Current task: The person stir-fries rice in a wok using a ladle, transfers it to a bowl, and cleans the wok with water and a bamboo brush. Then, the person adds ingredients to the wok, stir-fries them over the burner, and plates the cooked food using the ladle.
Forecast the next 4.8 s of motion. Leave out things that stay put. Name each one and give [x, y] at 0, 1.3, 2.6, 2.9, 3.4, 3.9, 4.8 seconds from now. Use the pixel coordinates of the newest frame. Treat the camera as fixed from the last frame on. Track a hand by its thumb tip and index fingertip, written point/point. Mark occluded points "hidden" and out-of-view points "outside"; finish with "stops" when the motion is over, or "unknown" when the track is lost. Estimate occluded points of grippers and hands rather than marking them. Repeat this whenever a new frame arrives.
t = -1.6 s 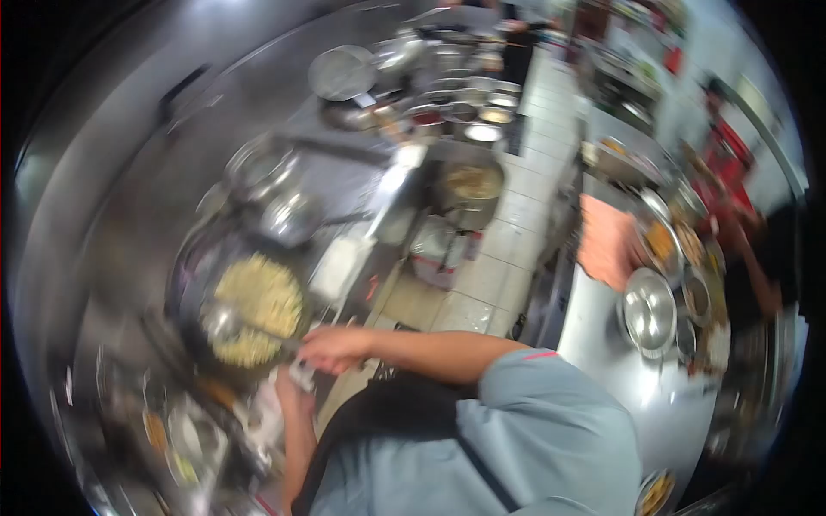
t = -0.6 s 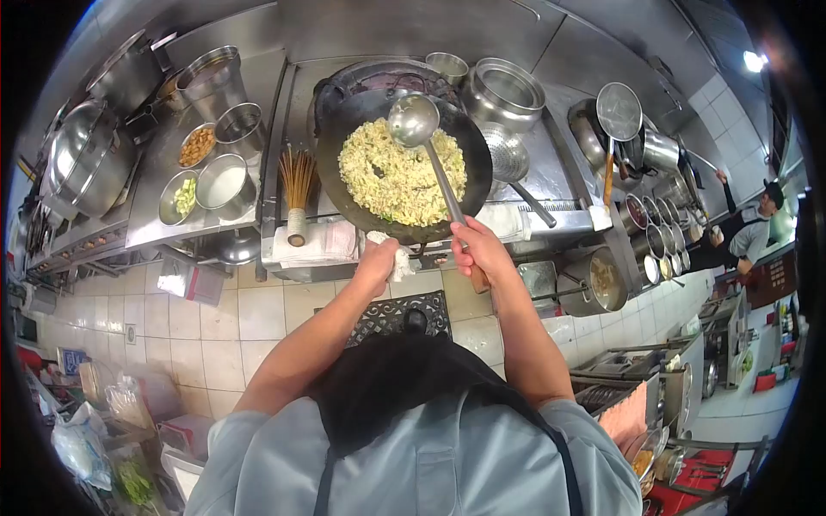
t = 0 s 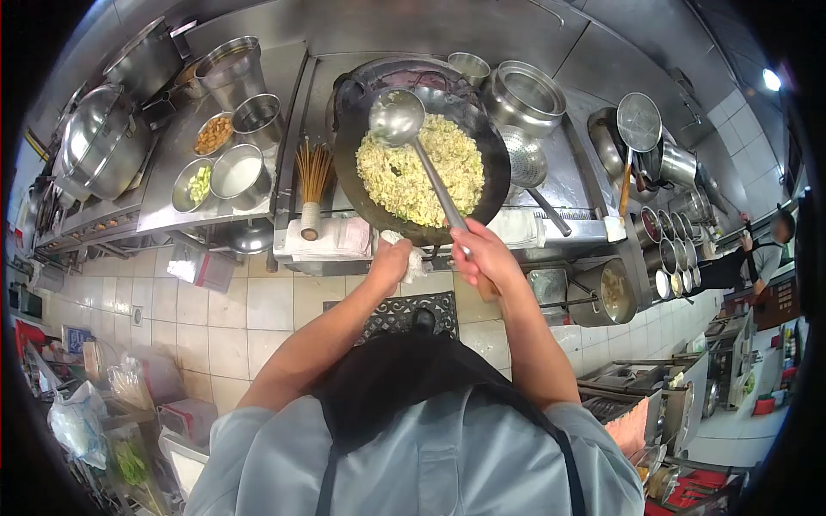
black wok: [421, 168] [421, 165] [422, 135] [422, 124] [413, 107] stops
steel ladle with wooden handle: [435, 182] [435, 212] [490, 136] [477, 129] [501, 131] [464, 131] [458, 105]
crumpled white cloth: [408, 257] [411, 258] [436, 205] [424, 199] [414, 192] [372, 270] [343, 311]
fried rice: [419, 172] [418, 156] [436, 80] [433, 86] [416, 99] stops
left hand: [405, 243]/[409, 236] [409, 245]/[408, 236] [433, 187]/[435, 186] [421, 178]/[421, 173] [403, 165]/[412, 179] [364, 247]/[380, 254] [358, 359]/[353, 359]
right hand: [455, 230]/[450, 231] [468, 278]/[472, 249] [538, 184]/[525, 167] [512, 175]/[506, 160] [539, 178]/[533, 170] [493, 167]/[489, 160] [474, 132]/[473, 135]

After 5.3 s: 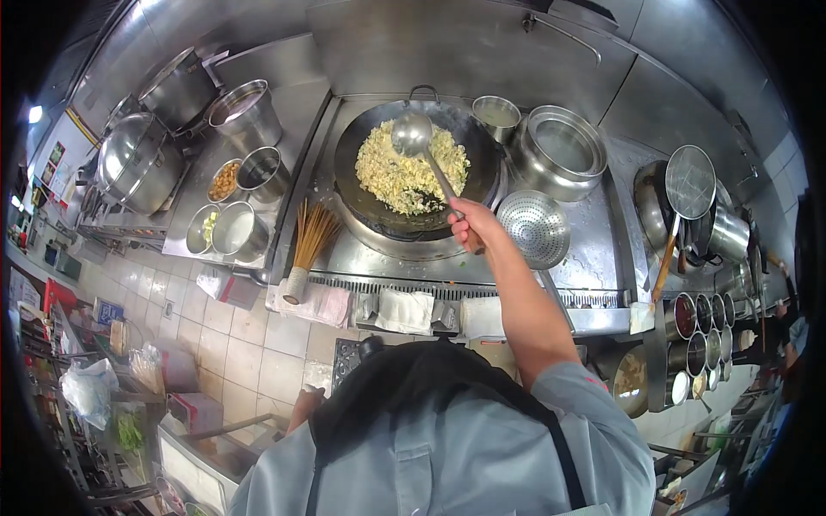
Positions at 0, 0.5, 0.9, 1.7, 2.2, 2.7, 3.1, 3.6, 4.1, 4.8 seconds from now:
black wok: [417, 168] [417, 168] [417, 168] [416, 189] [411, 201] [412, 171] [404, 194] [411, 195] [415, 193] [415, 216]
steel ladle with wooden handle: [440, 177] [405, 181] [460, 193] [453, 216] [453, 214] [486, 236] [477, 267] [470, 251] [504, 235] [463, 278]
crumpled white cloth: [316, 377] [312, 351] [368, 271] [403, 280] [387, 301] [398, 242] [400, 268] [390, 258] [391, 273] [362, 316]
fried rice: [409, 168] [413, 165] [407, 168] [414, 191] [419, 156] [400, 167] [405, 196] [415, 193] [418, 193] [432, 218]
left hand: [321, 399]/[319, 396] [298, 329]/[321, 333] [349, 248]/[369, 254] [396, 260]/[405, 255] [393, 276]/[402, 268] [395, 223]/[401, 224] [399, 241]/[410, 239] [387, 247]/[398, 243] [388, 252]/[392, 251] [367, 298]/[375, 295]
right hand: [456, 198]/[454, 204] [425, 220]/[428, 207] [482, 243]/[487, 214] [469, 260]/[475, 247] [478, 259]/[478, 238] [510, 288]/[515, 266] [509, 312]/[505, 285] [506, 287]/[501, 262] [506, 269]/[498, 256] [470, 289]/[453, 288]

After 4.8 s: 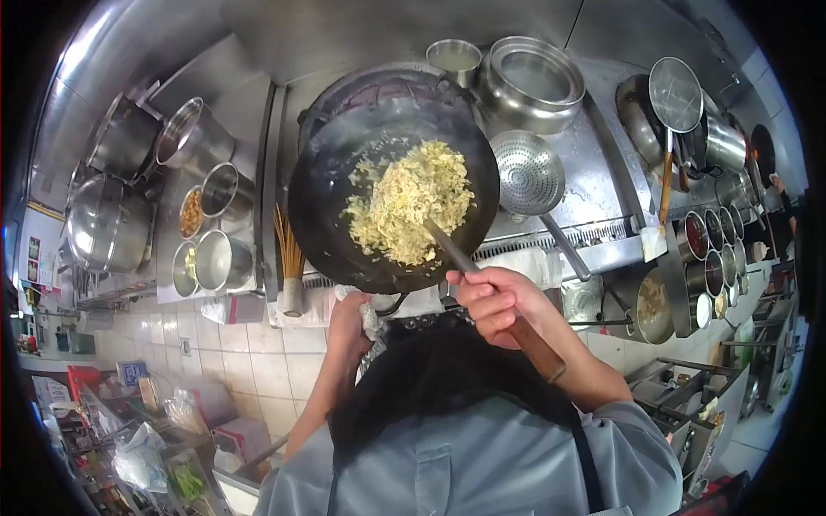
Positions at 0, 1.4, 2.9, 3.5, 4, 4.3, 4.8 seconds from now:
black wok: [394, 193] [366, 139] [354, 201] [361, 151] [351, 150] [361, 155] [380, 176]
steel ladle with wooden handle: [462, 262] [394, 168] [434, 193] [443, 207] [442, 222] [444, 222] [444, 198]
crumpled white cloth: [366, 316] [381, 226] [390, 288] [391, 213] [389, 215] [393, 216] [400, 287]
fried rice: [410, 201] [365, 150] [361, 172] [351, 167] [357, 162] [355, 164] [382, 151]
left hand: [367, 296]/[374, 290] [371, 207]/[380, 206] [383, 265]/[389, 257] [383, 201]/[385, 202] [387, 202]/[391, 205] [384, 202]/[388, 197] [390, 271]/[399, 264]
right hand: [473, 272]/[453, 276] [407, 192]/[402, 197] [477, 236]/[466, 208] [471, 247]/[468, 221] [469, 274]/[467, 242] [471, 271]/[471, 236] [467, 236]/[466, 207]

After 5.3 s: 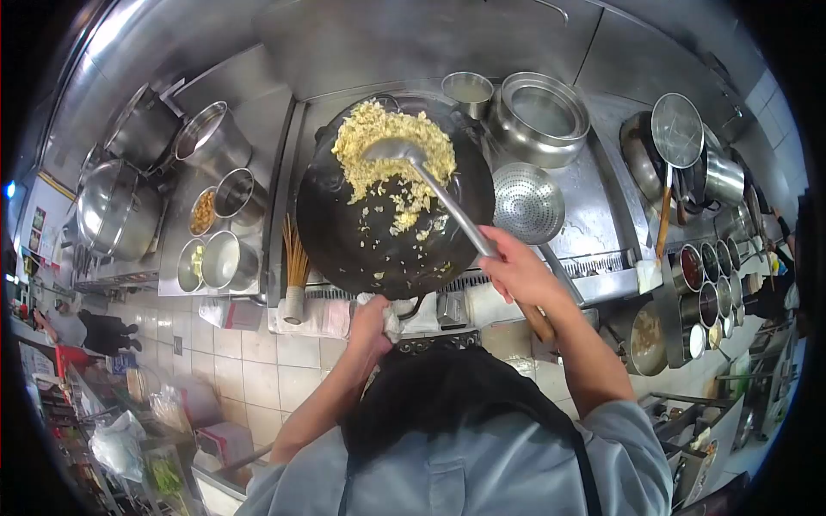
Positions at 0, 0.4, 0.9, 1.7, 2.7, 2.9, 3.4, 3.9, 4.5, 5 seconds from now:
black wok: [395, 200] [396, 188] [402, 221] [396, 249] outside outside outside outside outside outside
steel ladle with wooden handle: [461, 217] [512, 235] [465, 279] [461, 318] outside outside outside outside outside outside
crumpled white cloth: [387, 319] [386, 283] [375, 332] [371, 364] [387, 464] [418, 464] [424, 479] [419, 490] [418, 488] outside
fried rice: [395, 152] [396, 182] [412, 229] [403, 262] outside outside outside outside outside outside
left hand: [388, 280]/[395, 272] [384, 269]/[390, 265] [374, 317]/[380, 314] [375, 344]/[381, 341] [404, 469]/[401, 468] [434, 472]/[433, 468] [430, 491]/[432, 487] [430, 507]/[427, 504] [432, 511]/[430, 515] outside
right hand: [484, 263]/[479, 235] [516, 269]/[507, 262] [481, 283]/[461, 286] [486, 332]/[460, 331] outside outside outside [273, 507]/[270, 515] outside/[269, 499] outside

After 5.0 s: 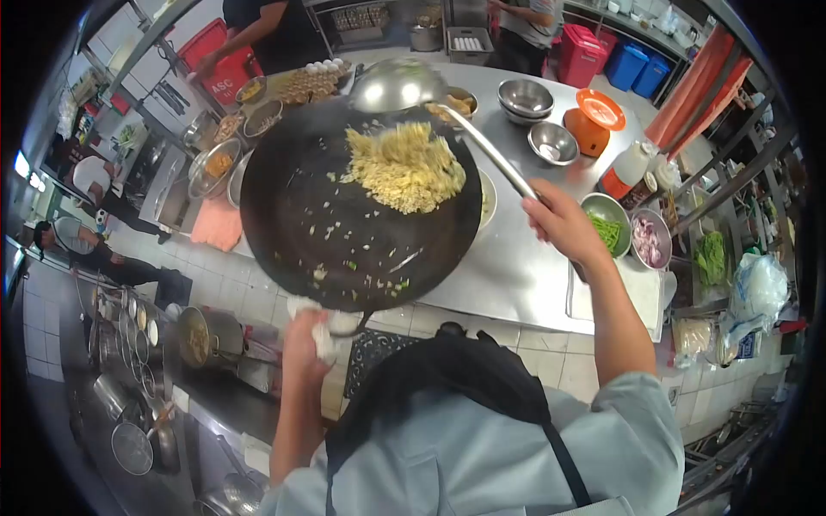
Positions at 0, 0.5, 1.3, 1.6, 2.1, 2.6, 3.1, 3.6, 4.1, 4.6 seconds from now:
black wok: [360, 206] [358, 194] [347, 156] [345, 165] [350, 155] [344, 151] [316, 187] [275, 329] [294, 453] outside
steel ladle with wooden handle: [490, 152] [496, 199] [423, 154] [468, 227] [474, 224] [493, 200] [499, 205] [358, 288] [341, 379] [330, 458]
crumpled white cloth: [323, 330] [321, 311] [333, 268] [335, 277] [337, 267] [332, 252] [294, 297] [322, 427] hidden hidden
fried rice: [404, 168] [414, 205] [459, 191] stops
left hand: [316, 316]/[322, 306] [318, 293]/[322, 282] [329, 249]/[326, 238] [329, 260]/[324, 246] [331, 248]/[324, 237] [326, 236]/[319, 224] [285, 279]/[286, 275] [297, 417]/[301, 414] unknown
right hand: [527, 201]/[520, 199] [534, 233]/[531, 213] [456, 191]/[453, 171] [515, 266]/[508, 241] [511, 267]/[508, 245] [529, 243]/[527, 222] [539, 261]/[541, 244] [421, 278]/[413, 263] unknown

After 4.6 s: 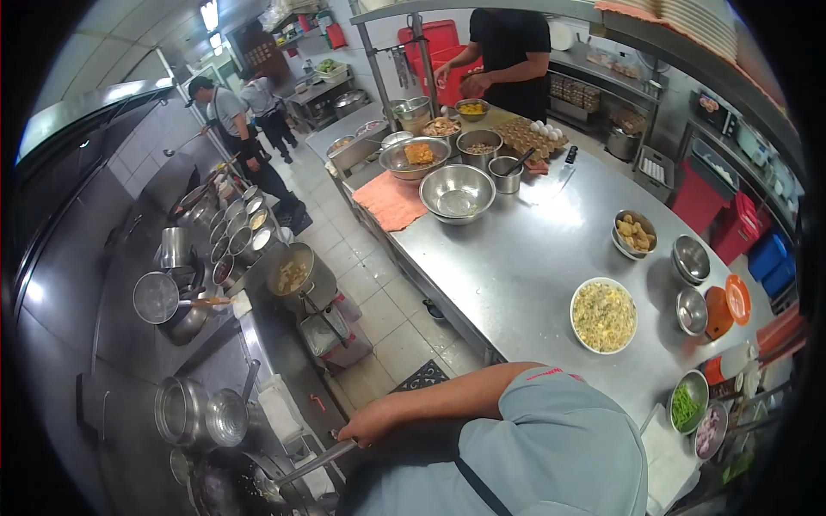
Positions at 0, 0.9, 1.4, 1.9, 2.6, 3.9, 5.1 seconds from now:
black wok: [243, 488] [250, 507] stops
steel ladle with wooden handle: [314, 464] [267, 479] [184, 453] [174, 462] [178, 396] [197, 389] [171, 407]
crumpled white cloth: hidden [297, 510] [295, 504] [402, 510] hidden hidden hidden
left hand: outside/[304, 512] outside/[287, 515] [281, 511]/[284, 509] outside/[392, 514] [448, 478]/[449, 483] [435, 472]/[444, 473] [445, 458]/[449, 455]
right hand: [362, 448]/[344, 443] [316, 454]/[329, 447] [220, 450]/[217, 444] [175, 464]/[175, 461] [188, 389]/[187, 389] [228, 386]/[227, 388] [190, 394]/[189, 400]

